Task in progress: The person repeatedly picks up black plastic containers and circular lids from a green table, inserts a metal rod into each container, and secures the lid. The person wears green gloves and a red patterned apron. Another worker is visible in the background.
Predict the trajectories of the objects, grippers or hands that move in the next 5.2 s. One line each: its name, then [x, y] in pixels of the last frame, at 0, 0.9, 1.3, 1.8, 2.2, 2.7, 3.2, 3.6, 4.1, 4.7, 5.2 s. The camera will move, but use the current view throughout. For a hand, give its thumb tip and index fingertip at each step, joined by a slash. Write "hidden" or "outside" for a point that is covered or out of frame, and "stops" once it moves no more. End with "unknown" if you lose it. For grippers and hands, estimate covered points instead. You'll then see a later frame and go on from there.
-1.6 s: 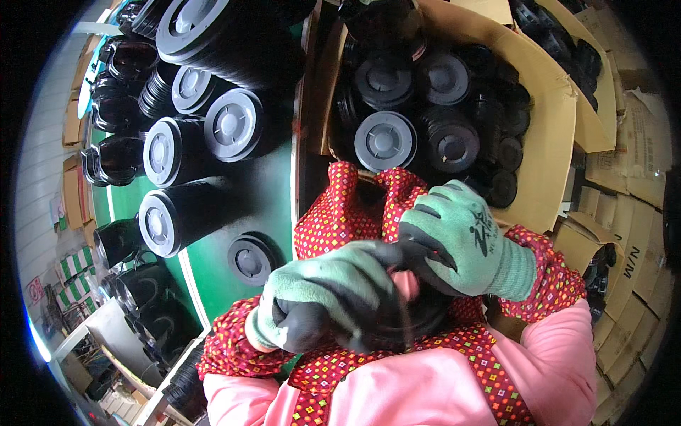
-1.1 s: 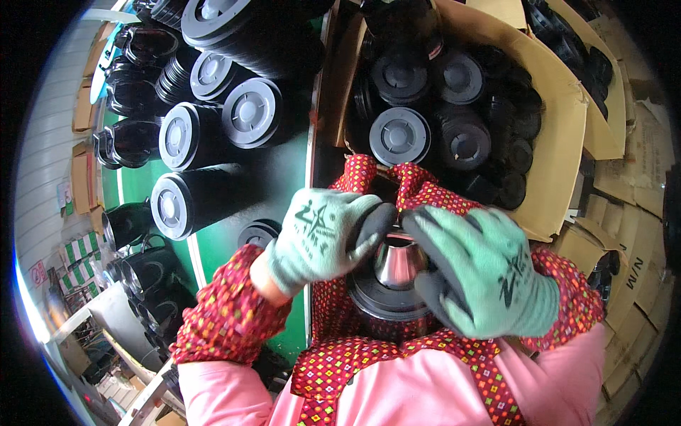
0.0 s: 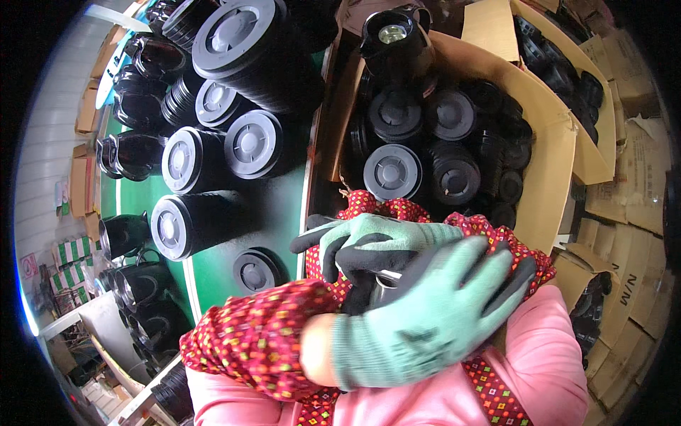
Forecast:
glossy black plastic jug: [367, 301] [367, 301] [367, 301] [367, 301] [367, 301] [367, 301] [367, 301] [367, 301] [367, 301] [367, 301] [387, 344]
metal T-handle tool with conical head: [387, 282] [388, 259] [392, 266] [396, 273] [376, 257] [385, 278] [401, 263] [397, 282] [393, 304] [416, 273] [267, 217]
round black plastic lid: [369, 293] [395, 293] [412, 309] [392, 316] [416, 304] [365, 301] [393, 286] [393, 306] [394, 328] [399, 312] [392, 305]
left hand: [483, 317]/[510, 267] [362, 377]/[391, 307] [395, 302]/[405, 215] [373, 260]/[365, 246] [390, 339]/[396, 261] [484, 334]/[487, 307] [445, 403]/[466, 364] [447, 367]/[448, 262] [371, 295]/[380, 234] [406, 244]/[423, 218] [258, 231]/[251, 219]
right hand: [347, 278]/[338, 276] [390, 272]/[379, 249] [386, 265]/[377, 246] [394, 258]/[417, 245] [389, 260]/[376, 236] [380, 278]/[357, 261] [383, 258]/[374, 248] [377, 269]/[373, 241] [382, 267]/[396, 253] [420, 289]/[451, 243] [412, 354]/[392, 276]

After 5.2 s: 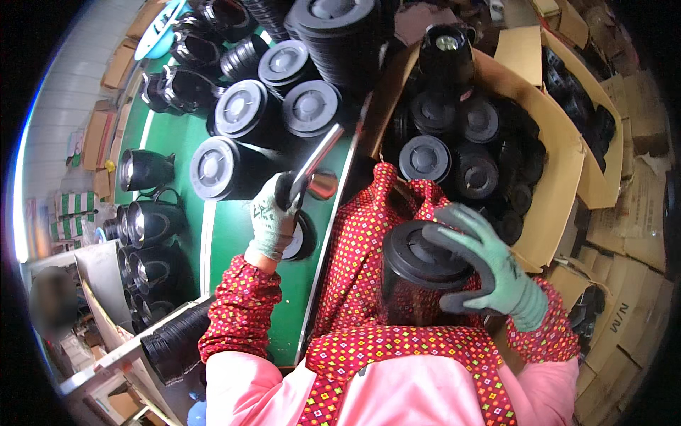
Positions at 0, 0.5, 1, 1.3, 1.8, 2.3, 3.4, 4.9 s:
glossy black plastic jug: [420, 290] [421, 276] [157, 212] [159, 134] [182, 117] stops
glossy black plastic jug: [146, 170] [146, 170] [146, 170] [146, 170] [144, 164] [104, 156] [274, 284] [383, 245]
metal T-handle tool with conical head: [319, 170] [307, 186] stops
round black plastic lid: [428, 253] [458, 215] hidden hidden hidden hidden hidden hidden
round black plastic lid: [212, 167] [212, 167] [212, 167] [212, 167] [212, 167] [212, 167] [212, 167] [475, 229]
left hand: [298, 189]/[295, 177] [344, 273]/[338, 224] [187, 272]/[191, 248] [169, 142]/[172, 145] [161, 150]/[145, 152] [129, 157]/[115, 161] [245, 272]/[242, 243] [326, 228]/[311, 188]
right hand: [439, 306]/[432, 226] [467, 256]/[471, 210] [327, 183]/[308, 189] [328, 238]/[317, 219] [337, 245]/[324, 231] [328, 241]/[316, 224] [334, 257]/[306, 248] [466, 253]/[467, 181]

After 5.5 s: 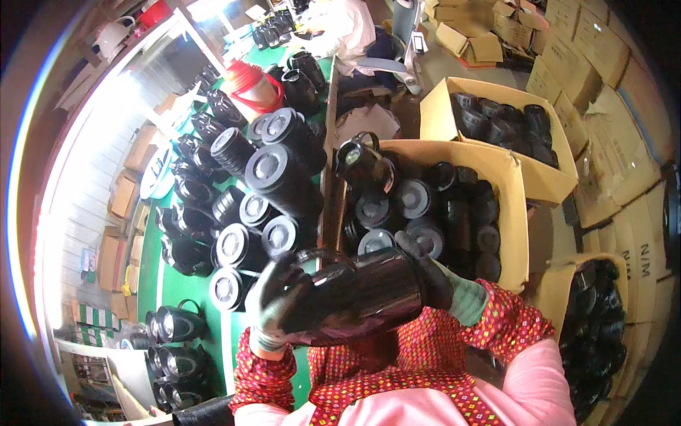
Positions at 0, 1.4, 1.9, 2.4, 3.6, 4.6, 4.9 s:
glossy black plastic jug: [356, 296] [365, 372] [366, 394] [395, 365] [389, 348] stops
metal T-handle tool with conical head: [289, 292] [289, 292] [289, 292] [289, 292] [381, 298] [381, 303] [388, 304]
round black plastic lid: [421, 279] [427, 351] [419, 421] [395, 317] [367, 312] [378, 310] [383, 315]
left hand: [306, 290]/[298, 275] [328, 370]/[312, 345] [376, 366]/[381, 343] [317, 345]/[302, 320] [442, 353]/[455, 319] [362, 385]/[383, 369] [415, 337]/[419, 294]
right hand: [403, 237]/[374, 252] [418, 321]/[389, 312] outside/[408, 382] [395, 322]/[381, 299] [382, 294]/[370, 302] [393, 325]/[385, 303] [397, 324]/[383, 301]

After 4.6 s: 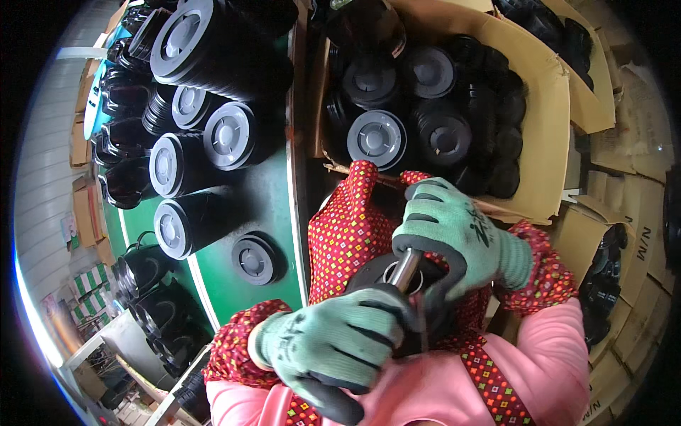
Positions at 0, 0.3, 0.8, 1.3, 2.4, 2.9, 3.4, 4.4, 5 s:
glossy black plastic jug: [426, 325] [426, 325] [426, 325] [426, 325] [83, 260] [123, 192] [120, 182] stops
glossy black plastic jug: [146, 269] [146, 269] [146, 269] [146, 269] [146, 269] [146, 269] [138, 255] [257, 310] [242, 304]
metal T-handle tool with conical head: [404, 273] [413, 269] [423, 264] [404, 238] [254, 212] stops
round black plastic lid: [399, 288] [405, 294] [413, 302] [401, 298] hidden hidden hidden hidden hidden
round black plastic lid: [171, 228] [171, 228] [171, 228] [171, 228] [171, 228] [171, 228] [171, 228] [171, 228] [189, 213]
left hand: outside/[402, 386] [453, 337]/[472, 265] [389, 301]/[408, 230] [367, 241]/[382, 199] [122, 273]/[116, 264] [117, 189]/[126, 189] [155, 231]/[134, 247] [250, 311]/[243, 284] [257, 306]/[238, 287]
right hand: [411, 287]/[400, 246] [413, 276]/[395, 237] [422, 306]/[440, 247] [432, 318]/[445, 232] [285, 233]/[280, 211] [305, 267]/[289, 254] [309, 262]/[291, 250] [290, 280]/[277, 258] [210, 226]/[174, 202]

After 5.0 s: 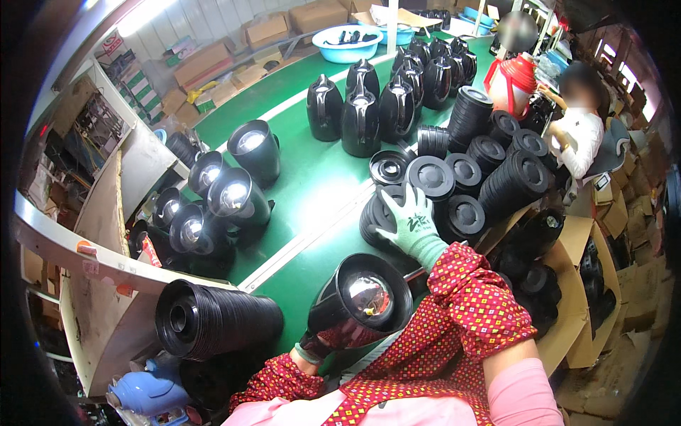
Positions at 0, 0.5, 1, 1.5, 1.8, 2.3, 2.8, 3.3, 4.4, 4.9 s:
glossy black plastic jug: [356, 304] [402, 323] [448, 359] [476, 363] [465, 366] [469, 377] [448, 379] [450, 383] [477, 378] [481, 367]
round black plastic lid: [387, 211] [465, 315] [515, 379] [533, 371] [525, 379] [528, 390] [495, 388] [481, 391] [506, 389] [542, 386]
left hand: [360, 316]/[362, 289] [404, 326]/[412, 303] [433, 347]/[442, 327] [430, 329]/[431, 306] [419, 341]/[422, 318] [428, 357]/[434, 328] [415, 368]/[413, 331] [433, 368]/[447, 345] [451, 350]/[467, 333] [435, 347]/[439, 325]
right hand: [377, 232]/[381, 190] [442, 349]/[458, 278] [466, 409]/[515, 355] [522, 373]/[522, 326] [513, 377]/[524, 341] [516, 389]/[527, 349] [508, 357]/[498, 327] [497, 342]/[470, 336] [519, 357]/[504, 331] [540, 374]/[541, 344]

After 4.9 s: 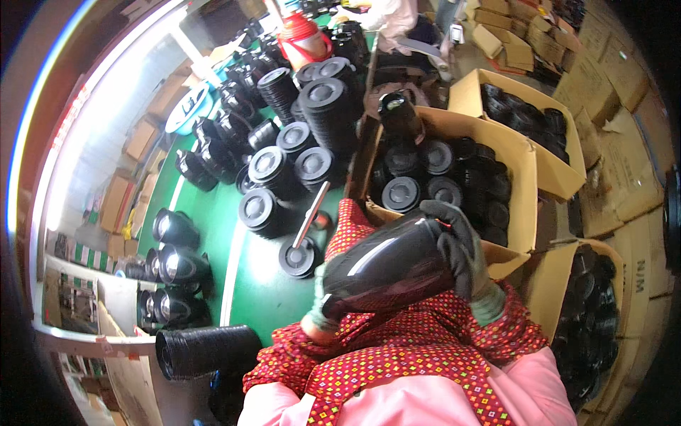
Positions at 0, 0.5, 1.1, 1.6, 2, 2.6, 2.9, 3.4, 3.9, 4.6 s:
glossy black plastic jug: [388, 266] [400, 284] [390, 250] [390, 250] [390, 250] [390, 250] [390, 250] [390, 250] [399, 206] [199, 183]
metal T-handle tool with conical head: [315, 216] [318, 211] [370, 213] [387, 215] [391, 209] [390, 224] [390, 230] [376, 204] [313, 208] [313, 208]
round black plastic lid: [445, 245] [394, 242] [388, 222] [377, 221] [397, 215] [391, 238] [388, 234] [389, 229] [438, 167] hidden
left hand: [368, 276]/[362, 256] [317, 247]/[299, 211] [358, 247]/[361, 198] [446, 234]/[443, 222] [403, 254]/[398, 245] [381, 239]/[370, 221] [377, 233]/[383, 219] [350, 208]/[351, 200] [339, 244]/[319, 203] [203, 194]/[203, 197]
right hand: [438, 235]/[425, 207] [376, 233]/[369, 240] [369, 199]/[361, 189] [370, 215]/[360, 220] [384, 223]/[382, 207] [388, 241]/[400, 216] [406, 234]/[395, 197] [411, 258]/[401, 200] [446, 179]/[443, 167] [333, 263]/[324, 244]

